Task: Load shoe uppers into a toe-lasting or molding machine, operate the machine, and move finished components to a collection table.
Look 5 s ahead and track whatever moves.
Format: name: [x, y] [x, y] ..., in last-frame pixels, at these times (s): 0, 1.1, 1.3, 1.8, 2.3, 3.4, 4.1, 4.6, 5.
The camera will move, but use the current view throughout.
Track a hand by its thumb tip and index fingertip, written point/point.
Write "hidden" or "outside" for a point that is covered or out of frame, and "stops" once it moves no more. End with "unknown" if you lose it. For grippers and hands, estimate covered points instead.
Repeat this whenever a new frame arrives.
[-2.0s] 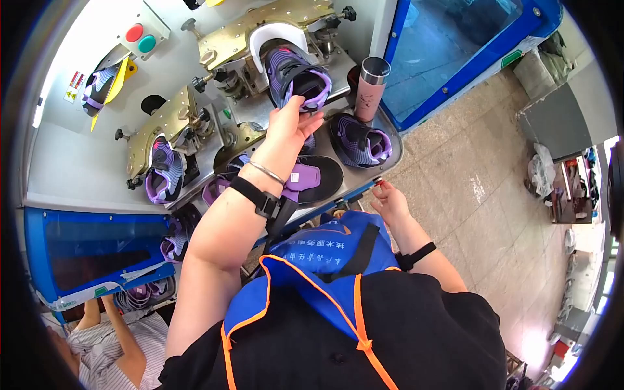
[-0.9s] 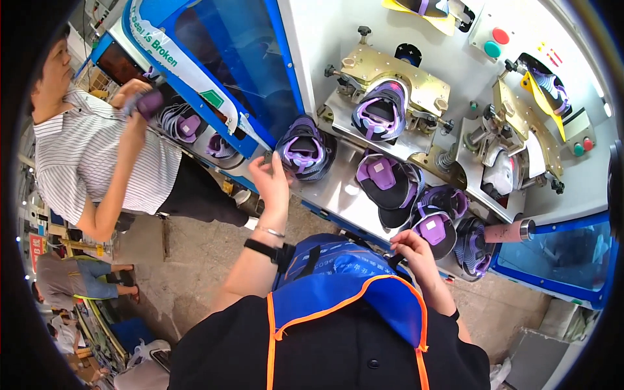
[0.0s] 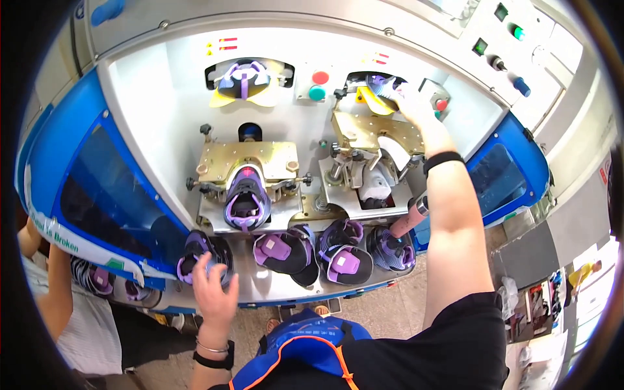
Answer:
black and purple shoe upper: [387, 88] [375, 181] [372, 180] [371, 179] [374, 178] [371, 185] [376, 191] stops
black and purple shoe upper: [349, 265] [349, 265] [349, 265] [349, 265] [349, 265] [349, 265] [341, 251] [315, 231] [356, 202]
left hand: [235, 279]/[223, 270] [365, 196]/[368, 203] [366, 194]/[367, 205] [362, 194]/[367, 202] [364, 196]/[365, 205] [366, 205]/[364, 217] [304, 255]/[315, 273] [298, 225]/[295, 209] [279, 228]/[275, 217]
right hand: [393, 95]/[397, 91] [375, 187]/[380, 170] [368, 189]/[370, 177] [369, 187]/[371, 179] [370, 189]/[371, 179] [370, 196]/[372, 185] [363, 243]/[357, 237] [375, 253]/[380, 240] [380, 251]/[388, 240]

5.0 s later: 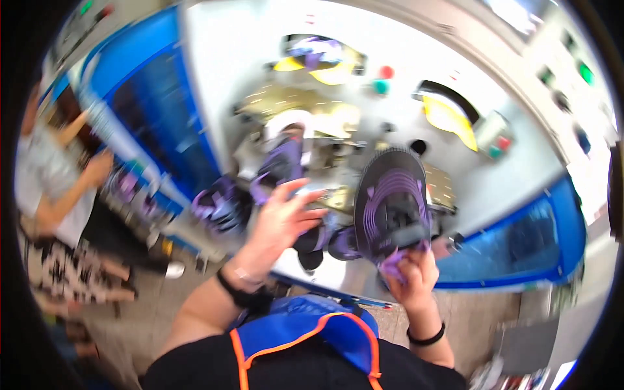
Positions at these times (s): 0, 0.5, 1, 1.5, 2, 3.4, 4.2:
black and purple shoe upper: [281, 164] [262, 266] [248, 264] [255, 228] [269, 238] [217, 197] [217, 197]
black and purple shoe upper: [392, 210] [464, 113] stops
black and purple shoe upper: [315, 51] [315, 51] [315, 51] [315, 51] [315, 51] [291, 91] [281, 149]
left hand: [307, 198]/[309, 188] [270, 238]/[258, 220] [246, 245]/[250, 230] [224, 242]/[219, 223] [251, 273]/[233, 259] [248, 203]/[255, 196] [278, 169]/[289, 176]
right hand: [392, 266]/[404, 258] [470, 121]/[480, 117] [487, 170]/[503, 154] [305, 242]/[309, 214] [296, 207]/[294, 197] [297, 130]/[302, 117] [274, 162]/[285, 152]

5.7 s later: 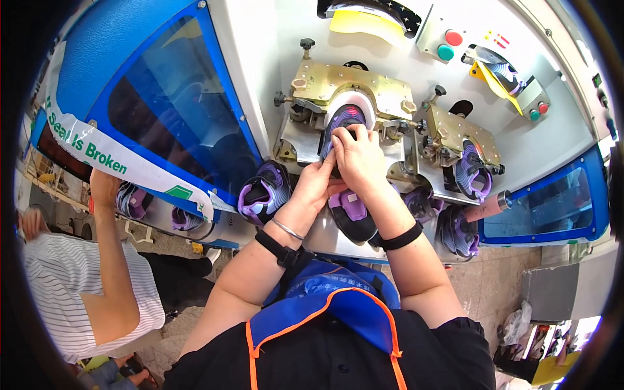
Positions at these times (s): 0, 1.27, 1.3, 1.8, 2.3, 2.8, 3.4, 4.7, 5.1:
black and purple shoe upper: [353, 214] [352, 241] [360, 252] [344, 212] [355, 219] [374, 22] [373, 13] stops
left hand: [331, 145]/[343, 160] [308, 220]/[335, 240] [311, 223]/[339, 241] [327, 206]/[342, 192] [311, 205]/[301, 179] [292, 212]/[300, 210] [287, 206]/[294, 206] [431, 204]/[427, 205] [454, 174]/[446, 178]
right hand: [336, 141]/[338, 133] [379, 227]/[376, 224] [382, 230]/[376, 227] [402, 246]/[403, 241] [402, 245]/[407, 240] [383, 28]/[396, 30] [410, 71]/[438, 53] [472, 244]/[480, 241] [457, 235]/[462, 231]

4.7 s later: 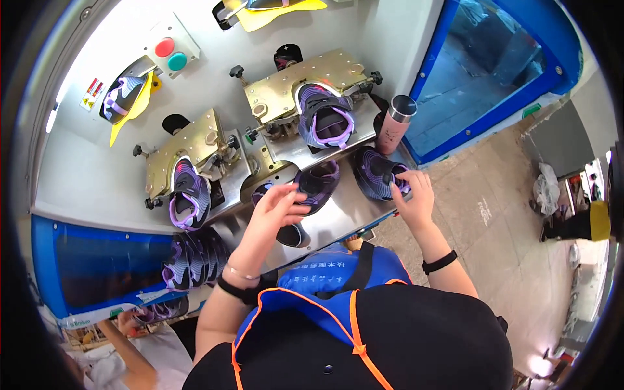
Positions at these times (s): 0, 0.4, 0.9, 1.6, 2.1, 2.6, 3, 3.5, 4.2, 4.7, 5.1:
black and purple shoe upper: [325, 116] [326, 118] [333, 118] [408, 174] [367, 176] stops
black and purple shoe upper: [268, 4] [268, 4] [268, 4] [268, 4] [268, 4] [268, 4] outside [324, 127] [314, 113] [314, 108] [312, 106]
left hand: [290, 192]/[296, 190] [311, 134]/[314, 140] [306, 127]/[319, 133] [387, 189]/[385, 195] [351, 190]/[359, 193] [269, 224]/[282, 218] [250, 239]/[262, 235] [308, 204]/[317, 198] [320, 130]/[330, 130] stops
right hand: [393, 186]/[399, 177] [345, 200]/[350, 192] [389, 223]/[385, 218] [411, 190]/[417, 172] [416, 159]/[415, 151] outside outside [340, 176]/[345, 162] [314, 128]/[313, 100] [316, 122]/[316, 106] [317, 121]/[318, 107]

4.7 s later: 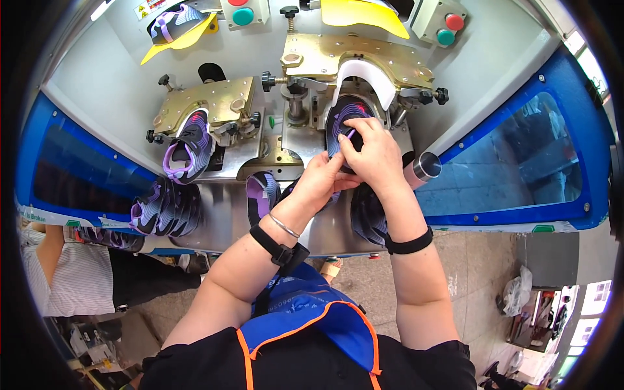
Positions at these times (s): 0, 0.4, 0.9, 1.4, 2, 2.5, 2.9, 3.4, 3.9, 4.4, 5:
black and purple shoe upper: [348, 125] [347, 122] [349, 125] [348, 130] [356, 137] stops
black and purple shoe upper: [305, 193] [305, 193] [305, 193] [305, 193] [309, 197] [278, 187] [244, 174] outside outside stops
black and purple shoe upper: [262, 195] [262, 195] [262, 195] [262, 195] [262, 195] [262, 195] [262, 195] [262, 195] [262, 195] [256, 202] [260, 215]
left hand: [343, 146]/[352, 157] [342, 146]/[352, 157] [344, 152]/[349, 163] [345, 158]/[345, 167] [267, 206]/[273, 212] [247, 186]/[279, 185] [216, 166]/[249, 156] [178, 192]/[216, 178] [172, 209]/[199, 203] [257, 189]/[251, 184] [260, 187]/[272, 187]
right hand: [343, 139]/[350, 124] [344, 138]/[351, 125] [347, 143]/[352, 128] [348, 150]/[352, 132] [337, 202]/[336, 191] [305, 248]/[307, 227] [300, 237]/[292, 207] [374, 8]/[388, 2] [409, 15]/[437, 23] [346, 170]/[340, 178] [321, 252]/[329, 242]

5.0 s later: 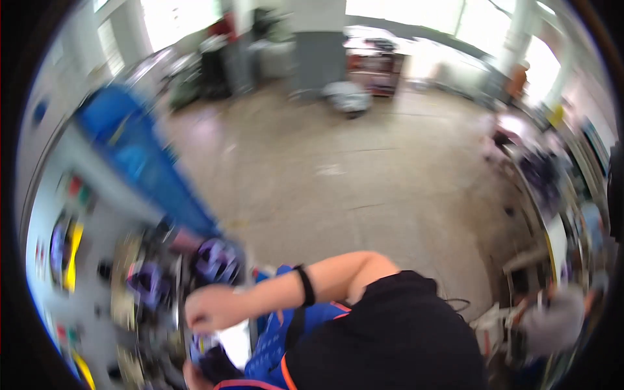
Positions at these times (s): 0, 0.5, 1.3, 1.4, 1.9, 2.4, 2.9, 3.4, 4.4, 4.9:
black and purple shoe upper: outside outside outside outside [247, 381] [226, 332] [202, 351] stops
black and purple shoe upper: [213, 359] [178, 340] outside outside outside [249, 386] outside outside outside outside
left hand: [190, 354]/[193, 344] [163, 367]/[155, 366] outside outside outside [230, 385]/[230, 375] outside outside outside outside
right hand: [200, 328]/[196, 320] [176, 315]/[170, 312] [127, 362]/[130, 366] [138, 372]/[143, 375] [241, 369]/[229, 379] [215, 327]/[221, 328] [164, 352]/[155, 348] unknown

